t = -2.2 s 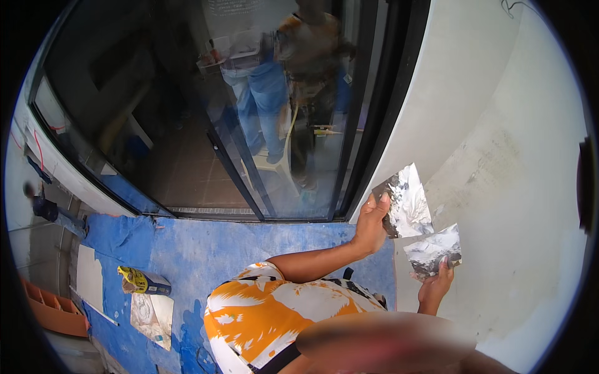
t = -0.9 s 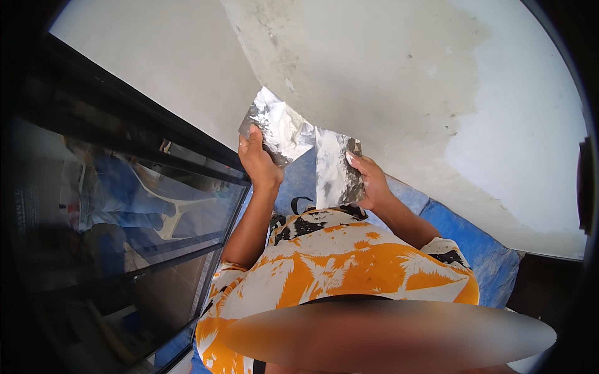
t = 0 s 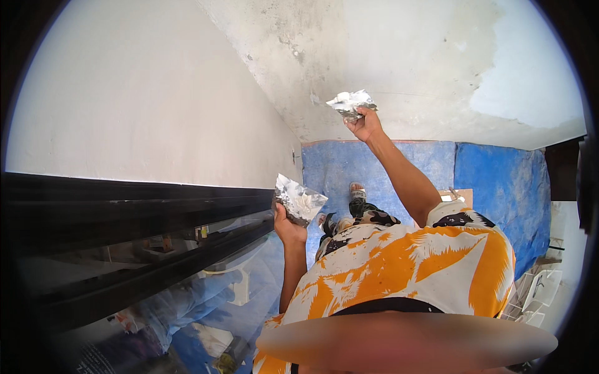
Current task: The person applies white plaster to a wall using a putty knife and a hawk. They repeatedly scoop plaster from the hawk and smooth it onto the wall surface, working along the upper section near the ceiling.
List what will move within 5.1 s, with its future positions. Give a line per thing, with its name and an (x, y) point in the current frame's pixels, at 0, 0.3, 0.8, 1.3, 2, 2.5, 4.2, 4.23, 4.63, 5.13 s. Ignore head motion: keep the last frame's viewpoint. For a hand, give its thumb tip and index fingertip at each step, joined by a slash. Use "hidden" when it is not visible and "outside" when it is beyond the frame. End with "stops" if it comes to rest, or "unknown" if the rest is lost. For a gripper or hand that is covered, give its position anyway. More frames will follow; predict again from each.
plaster-covered metal putty blade: (299, 199) (296, 223) (299, 215) (302, 219) (301, 213) (301, 218) (284, 196) (279, 191) (253, 190) (282, 205)
plaster-covered metal putty blade: (352, 104) (340, 70) (347, 49) (349, 85) (356, 76) (362, 70) (257, 29) (263, 66) (333, 139) outside
left hand: (278, 202)/(282, 190) (278, 226)/(283, 216) (279, 217)/(284, 206) (280, 220)/(286, 210) (280, 212)/(289, 201) (278, 217)/(288, 205) (266, 199)/(276, 186) (261, 195)/(271, 181) (244, 186)/(249, 174) (262, 201)/(271, 186)
right hand: (358, 107)/(355, 102) (335, 73)/(337, 72) (340, 41)/(340, 42) (348, 84)/(348, 81) outside (361, 66)/(359, 65) (260, 63)/(253, 25) (273, 104)/(253, 59) (362, 135)/(331, 122) outside

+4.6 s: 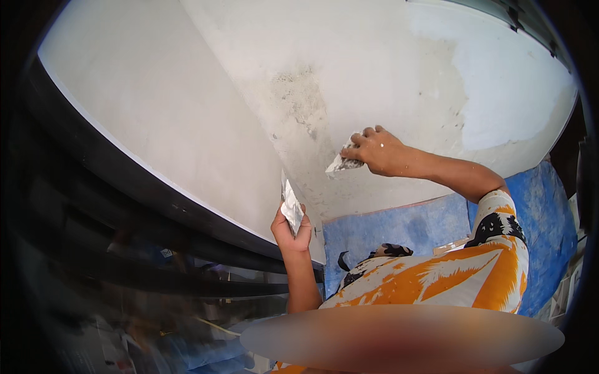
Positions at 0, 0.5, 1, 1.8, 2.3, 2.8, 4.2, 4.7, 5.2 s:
plaster-covered metal putty blade: (291, 206) (313, 222) (316, 206) (309, 237) (319, 230) (286, 183) (287, 193) (311, 204) (326, 260)
plaster-covered metal putty blade: (346, 157) (352, 33) (349, 193) (380, 99) (371, 134) (352, 199) (344, 185) (359, 158) (343, 177)
left hand: (284, 202)/(288, 192) (297, 217)/(304, 207) (301, 206)/(306, 195) (294, 232)/(302, 222) (302, 227)/(311, 216) (280, 215)/(278, 188) (271, 200)/(272, 193) (290, 210)/(289, 197) (301, 264)/(308, 253)
right hand: (364, 150)/(343, 146) (360, 43)/(337, 30) (361, 190)/(342, 183) (378, 91)/(376, 94) outside (367, 176)/(354, 179) (362, 191)/(344, 189) (368, 149)/(359, 154) (343, 176)/(341, 175)

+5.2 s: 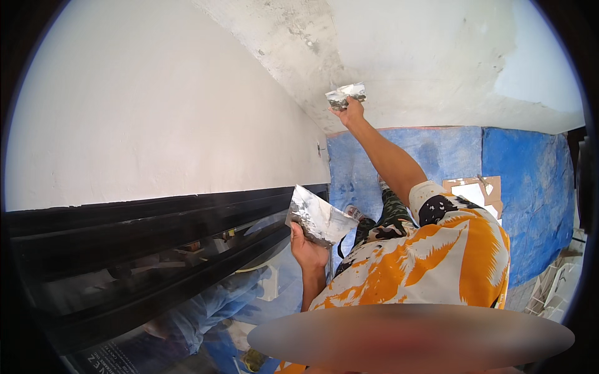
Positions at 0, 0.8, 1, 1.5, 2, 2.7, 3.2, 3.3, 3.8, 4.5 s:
plaster-covered metal putty blade: (319, 217) (311, 223) (309, 223) (315, 218) (315, 207) (320, 241) (312, 236) (311, 241) (308, 246) (307, 239)
plaster-covered metal putty blade: (346, 95) (320, 18) (306, 36) (342, 42) (350, 77) (364, 196) (333, 100) (318, 81) (349, 72) (307, 15)
left hand: (290, 224)/(299, 207) (288, 228)/(294, 214) (288, 228)/(293, 214) (297, 222)/(300, 208) (293, 206)/(302, 192) (310, 254)/(310, 241) (306, 246)/(307, 236) (305, 250)/(307, 241) (300, 255)/(304, 249) (299, 248)/(302, 238)
right hand: (347, 95)/(345, 92) (296, 27)/(318, 28) (297, 48)/(314, 37) (338, 35)/(344, 34) outside (380, 191)/(359, 185) (332, 99)/(330, 94) (316, 80)/(317, 76) (347, 68)/(349, 63) (313, 11)/(310, 4)

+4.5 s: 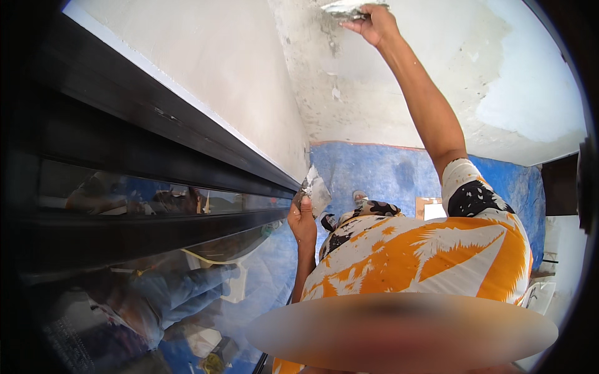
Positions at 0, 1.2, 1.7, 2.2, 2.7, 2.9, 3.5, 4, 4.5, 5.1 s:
plaster-covered metal putty blade: (314, 191) (307, 128) (342, 129) (322, 199) (318, 193) (317, 195) (306, 210) (324, 169) (283, 152) (305, 200)
plaster-covered metal putty blade: (352, 9) (345, 114) (360, 130) (323, 83) (331, 77) (334, 75) (345, 67) (346, 82) (347, 103) outside
left hand: (305, 198)/(307, 191) (287, 120)/(300, 108) (319, 153)/(325, 135) (316, 212)/(315, 204) (314, 202)/(314, 196) (314, 201)/(314, 195) (296, 221)/(297, 213) (305, 171)/(309, 162) (263, 145)/(278, 134) (281, 193)/(292, 177)
right hand: (359, 7)/(355, 4) (363, 102)/(334, 87) (375, 120)/(349, 114) (329, 82)/(326, 80) outside outside (344, 63)/(345, 62) outside (363, 114)/(345, 102) outside

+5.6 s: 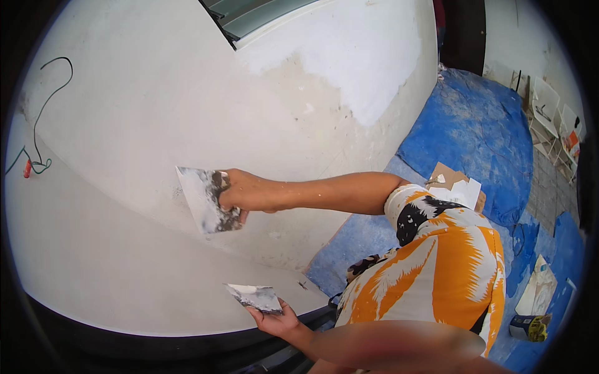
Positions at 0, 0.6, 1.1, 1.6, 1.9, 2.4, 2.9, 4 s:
plaster-covered metal putty blade: (255, 297) (285, 280) (264, 285) (293, 282) (344, 324) (363, 346) (346, 338) (330, 313)
plaster-covered metal putty blade: (209, 199) (279, 236) (302, 221) (288, 224) (279, 234) (259, 236) (226, 201) (222, 187)
left hand: (244, 311)/(244, 294) (268, 286)/(267, 275) (255, 296)/(251, 277) (300, 295)/(294, 287) (350, 332)/(347, 331) (367, 351)/(365, 351) (350, 345)/(347, 344) (335, 322)/(332, 320)
right hand: (226, 205)/(213, 203) (293, 239)/(277, 240) (304, 227)/(293, 228) (293, 217)/(282, 222) (280, 236)/(276, 236) (254, 237)/(255, 235) (217, 201)/(219, 199) (213, 187)/(215, 188)

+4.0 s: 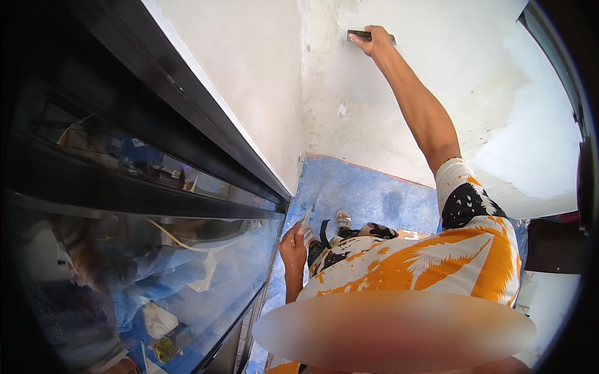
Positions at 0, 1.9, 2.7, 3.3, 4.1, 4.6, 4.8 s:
plaster-covered metal putty blade: (306, 219) (296, 236) (308, 202) (302, 216) (312, 148) (302, 180) (310, 188)
plaster-covered metal putty blade: (371, 37) (346, 95) (350, 73) (353, 54) (356, 148) outside outside
left hand: (300, 230)/(299, 224) (291, 242)/(288, 239) (301, 210)/(299, 205) (298, 222)/(295, 218) (298, 141)/(308, 134) (279, 177)/(282, 162) (287, 188)/(290, 174)
right hand: (365, 28)/(363, 30) (344, 93)/(341, 92) (376, 16)/(370, 13) (348, 45)/(348, 46) (373, 160)/(347, 150) outside unknown

